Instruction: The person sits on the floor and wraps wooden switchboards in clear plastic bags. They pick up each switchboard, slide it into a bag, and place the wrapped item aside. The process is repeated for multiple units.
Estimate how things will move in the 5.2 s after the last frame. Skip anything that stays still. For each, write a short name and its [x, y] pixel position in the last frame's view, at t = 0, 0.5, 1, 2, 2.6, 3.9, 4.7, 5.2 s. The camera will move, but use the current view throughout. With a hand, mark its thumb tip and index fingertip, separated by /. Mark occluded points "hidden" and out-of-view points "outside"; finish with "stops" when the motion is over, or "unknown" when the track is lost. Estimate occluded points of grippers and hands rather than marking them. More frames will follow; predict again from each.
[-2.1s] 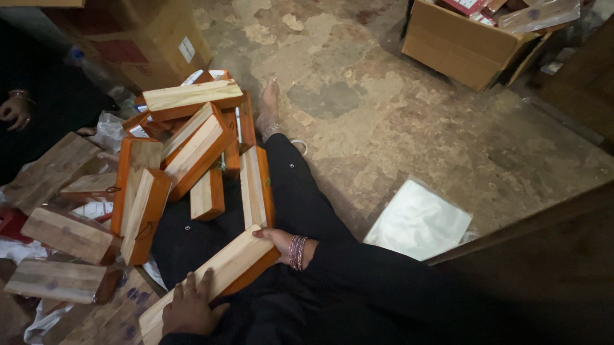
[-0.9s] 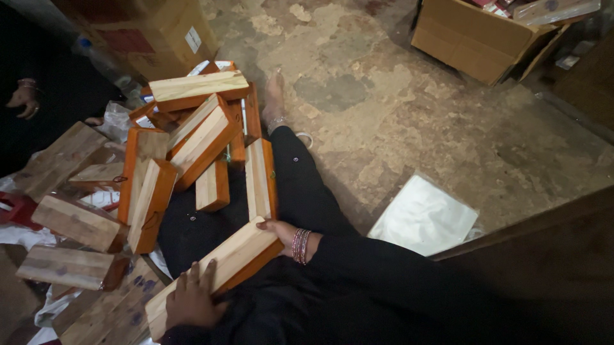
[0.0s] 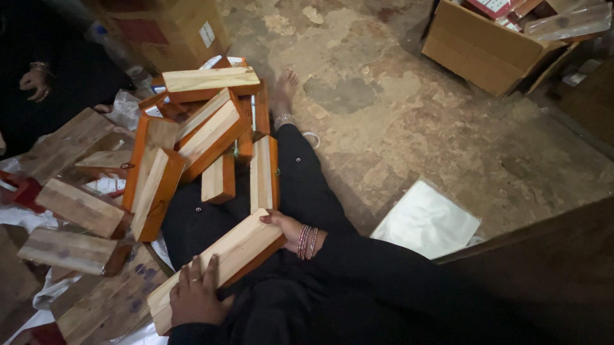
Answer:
wooden switchboard with orange sides: [221, 266] [220, 266] [220, 266] [220, 267] [221, 265] [234, 252] [242, 249] [249, 253]
left hand: [232, 299]/[213, 253] [232, 299]/[213, 254] [233, 299]/[212, 255] [233, 299]/[213, 254] [237, 296]/[217, 251] outside/[185, 325] outside outside
right hand: [261, 218]/[257, 212] [261, 217]/[255, 213] [261, 218]/[257, 213] [262, 219]/[257, 216] [268, 217]/[261, 214] [267, 216]/[259, 216] [271, 216]/[274, 211] [276, 219]/[278, 214]

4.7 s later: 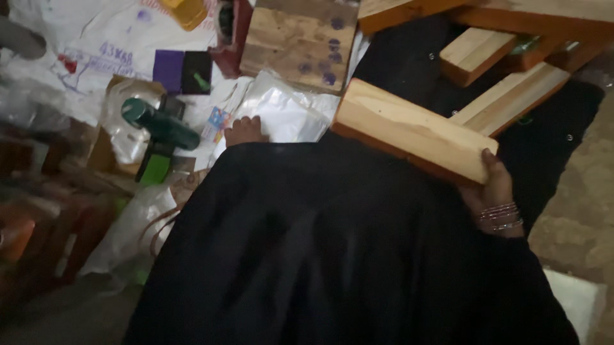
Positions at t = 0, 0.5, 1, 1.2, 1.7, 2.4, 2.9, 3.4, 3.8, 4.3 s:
wooden switchboard with orange sides: [414, 132] [412, 142] [414, 154] [417, 159] [430, 174] [408, 172] [389, 142] [392, 137] stops
left hand: [268, 138]/[257, 126] [230, 98]/[226, 105] [222, 95]/[209, 85] [215, 89]/[203, 86] [200, 76]/[188, 69] [202, 73]/[194, 62] [263, 36]/[257, 33] [405, 143]/[401, 134] [407, 132]/[403, 126] [390, 100]/[379, 93]
right hand: [485, 149]/[476, 142] [482, 155]/[471, 147] [483, 157]/[474, 157] [487, 160]/[477, 159] [501, 175]/[484, 172] [488, 173]/[476, 171] [463, 159]/[462, 139] [459, 161]/[465, 140] [455, 156]/[459, 140] [466, 151]/[466, 144]

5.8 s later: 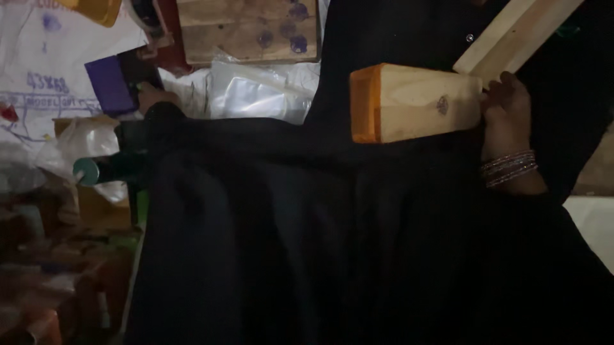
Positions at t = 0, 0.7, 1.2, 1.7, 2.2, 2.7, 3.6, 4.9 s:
wooden switchboard with orange sides: [418, 103] [416, 92] [410, 89] [408, 89] [400, 89] [382, 77] [387, 78] [430, 115]
clear plastic bag: [261, 96] [261, 96] [257, 122] [261, 126] [261, 123] [256, 114] hidden [505, 237]
left hand: [166, 88]/[152, 84] [216, 90]/[220, 99] [234, 119]/[238, 108] [235, 122]/[233, 122] [240, 110]/[232, 103] [226, 110]/[211, 115] unknown
right hand: [483, 97]/[503, 72] [488, 90]/[509, 67] [494, 92]/[506, 68] [493, 95]/[500, 70] [489, 86]/[492, 69] [468, 84]/[475, 60] [453, 83]/[464, 61] [466, 177]/[491, 159]

